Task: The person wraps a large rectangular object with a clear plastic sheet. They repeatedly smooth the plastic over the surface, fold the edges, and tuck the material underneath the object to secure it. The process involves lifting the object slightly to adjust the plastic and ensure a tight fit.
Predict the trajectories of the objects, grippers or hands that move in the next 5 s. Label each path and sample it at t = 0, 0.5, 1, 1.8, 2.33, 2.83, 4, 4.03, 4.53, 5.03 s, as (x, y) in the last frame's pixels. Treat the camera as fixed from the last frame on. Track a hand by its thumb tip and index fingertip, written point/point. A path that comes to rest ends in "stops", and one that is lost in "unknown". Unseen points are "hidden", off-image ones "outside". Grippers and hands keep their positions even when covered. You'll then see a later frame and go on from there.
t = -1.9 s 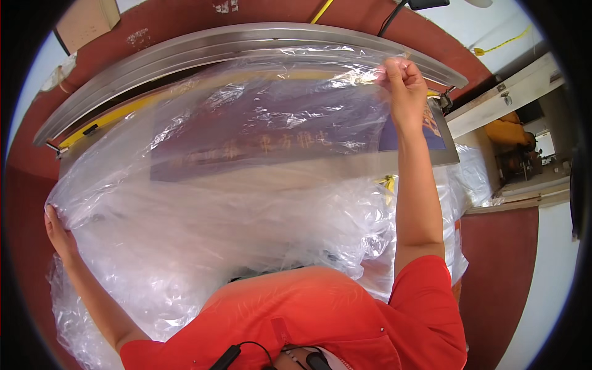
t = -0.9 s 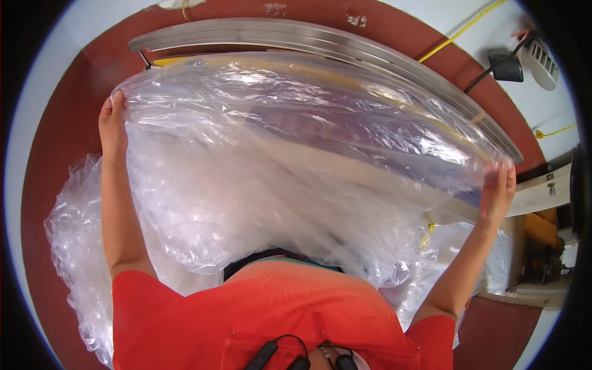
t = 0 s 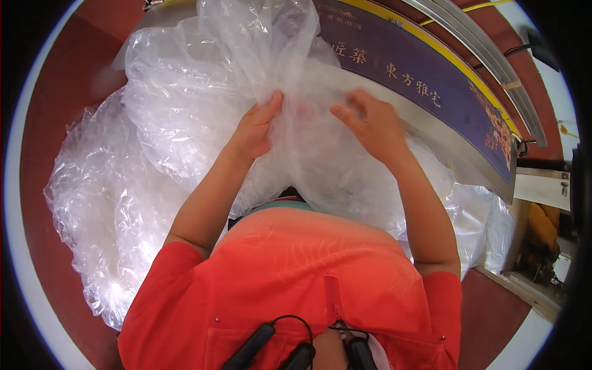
clear plastic sheet: (273, 120) (304, 121) (293, 123) (218, 155) (164, 185) hidden hidden hidden hidden hidden
clear plastic sheet: hidden hidden hidden hidden hidden (448, 260) (472, 239) (470, 240) (521, 224) (469, 234)
left hand: (274, 90)/(293, 94) (193, 69)/(203, 79) (149, 81)/(147, 78) (122, 168)/(120, 166) (89, 132)/(89, 132) (458, 133)/(465, 116) (461, 122)/(466, 113) (461, 123)/(466, 114) (464, 172)/(474, 159) (371, 221)/(369, 216)
right hand: (346, 103)/(356, 99) (435, 73)/(443, 92) (454, 98)/(466, 109) (440, 171)/(435, 171) (426, 187)/(422, 191) (341, 281)/(336, 285) (432, 214)/(440, 212) (430, 219)/(436, 217) (424, 198)/(426, 201) (422, 262)/(429, 254)

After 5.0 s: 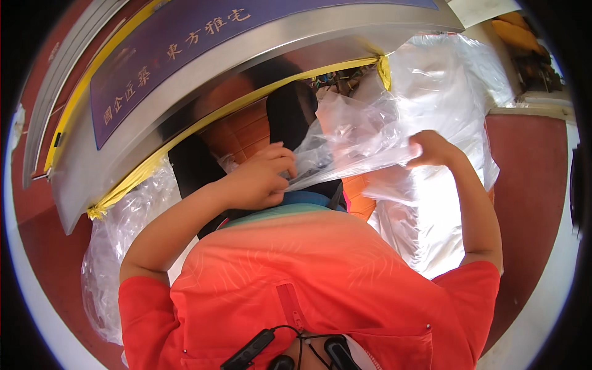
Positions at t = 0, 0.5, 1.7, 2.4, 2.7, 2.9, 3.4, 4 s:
clear plastic sheet: (365, 143) (346, 96) (269, 75) (168, 62) (101, 142) (80, 160) (95, 147) (385, 101)
left hand: (292, 189)/(287, 185) (195, 212)/(186, 203) (140, 231)/(130, 221) (66, 189)/(73, 178) (56, 211)/(55, 214) (73, 189)/(59, 188) (77, 162)/(67, 157) (122, 107)/(119, 84)
right hand: (412, 165)/(416, 150) (516, 52)/(514, 53) (473, 82)/(473, 89) outside outside outside outside (472, 108)/(475, 103)

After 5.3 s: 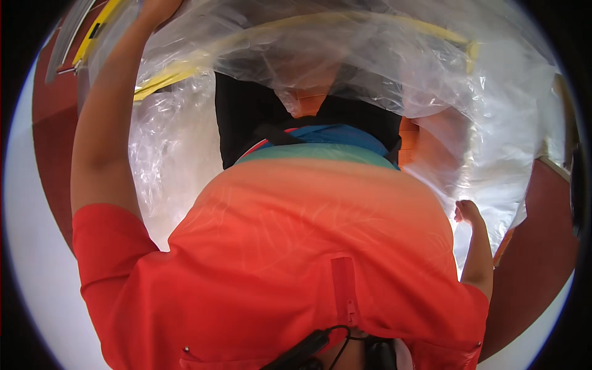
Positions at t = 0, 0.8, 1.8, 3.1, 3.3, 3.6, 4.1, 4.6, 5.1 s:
clear plastic sheet: (342, 60) (347, 58) (339, 23) (187, 29) (194, 24) (193, 23) (227, 18) (346, 41) (314, 10)
left hand: outside outside outside (105, 56)/(99, 57) (97, 53)/(97, 59) (101, 46)/(103, 51) (94, 70)/(93, 72) (86, 87)/(85, 90) (86, 84)/(86, 88)
right hand: (457, 203)/(456, 213) (436, 178)/(434, 187) (425, 114)/(424, 120) outside outside outside outside unknown

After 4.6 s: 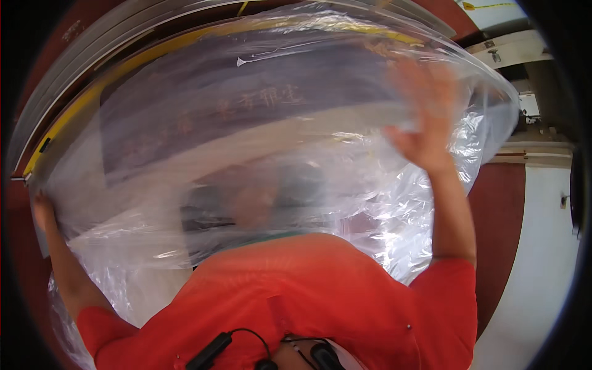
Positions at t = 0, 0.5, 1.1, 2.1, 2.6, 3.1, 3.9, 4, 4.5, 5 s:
clear plastic sheet: (268, 148) (261, 167) (247, 167) (222, 134) (230, 136) (229, 150) (270, 189) (263, 202) (279, 121) (214, 153)
left hand: (40, 192)/(39, 194) (44, 194)/(43, 197) (35, 241)/(31, 240) (48, 147)/(43, 153) (44, 141)/(49, 140) (47, 156)/(46, 155) (31, 250)/(33, 245) (25, 259)/(25, 258) (33, 159)/(31, 160) (47, 181)/(45, 183)
right hand: (410, 94)/(421, 72) (364, 119)/(377, 89) (384, 71)/(381, 74) (377, 26)/(378, 33) (371, 24)/(370, 30) (310, 40)/(307, 44) (262, 162)/(269, 147) (307, 185)/(313, 172) (527, 93)/(524, 85) (415, 71)/(416, 56)

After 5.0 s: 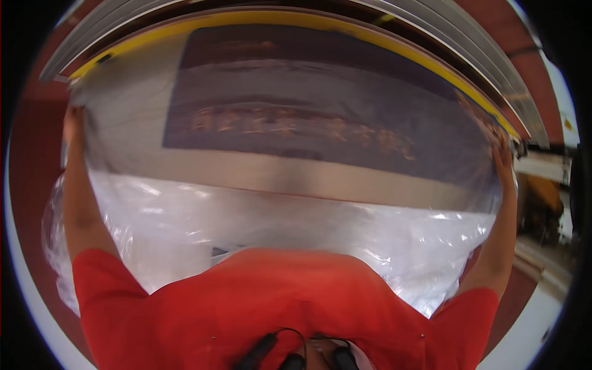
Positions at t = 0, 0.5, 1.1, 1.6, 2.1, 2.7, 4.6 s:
clear plastic sheet: (287, 162) (231, 178) (242, 199) (333, 155) (327, 174) (321, 164) (333, 167)
left hand: (79, 106)/(77, 107) (82, 107)/(79, 112) (82, 101)/(79, 102) (73, 112)/(71, 115) (69, 123)/(67, 122) (49, 127)/(51, 127) (120, 57)/(121, 51)
right hand: (494, 151)/(501, 137) (272, 166)/(262, 149) (448, 254)/(444, 243) (496, 219)/(525, 186) (456, 141)/(466, 126) (493, 129)/(487, 130) (443, 96)/(439, 93)

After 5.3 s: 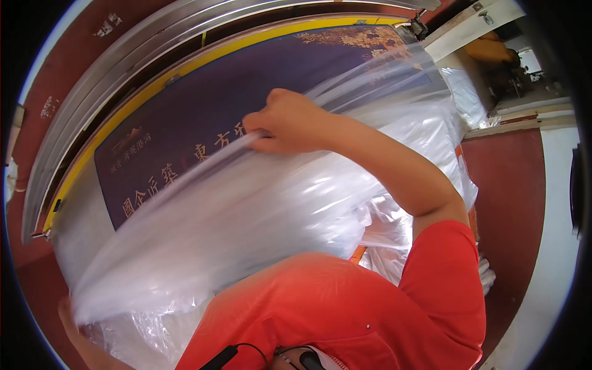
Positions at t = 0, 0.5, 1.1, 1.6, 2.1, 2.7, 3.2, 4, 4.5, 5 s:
clear plastic sheet: (268, 203) (270, 161) (203, 217) (188, 242) (139, 265) (228, 206) (245, 191) (251, 181) (238, 171) (225, 166)
left hand: (65, 293)/(67, 296) (58, 225)/(56, 227) (67, 245)/(66, 248) (66, 245)/(67, 250) (67, 241)/(67, 246) (65, 240)/(64, 240) (65, 244)/(67, 249) (66, 266)/(67, 267) (46, 256)/(48, 261) (49, 217)/(50, 221)

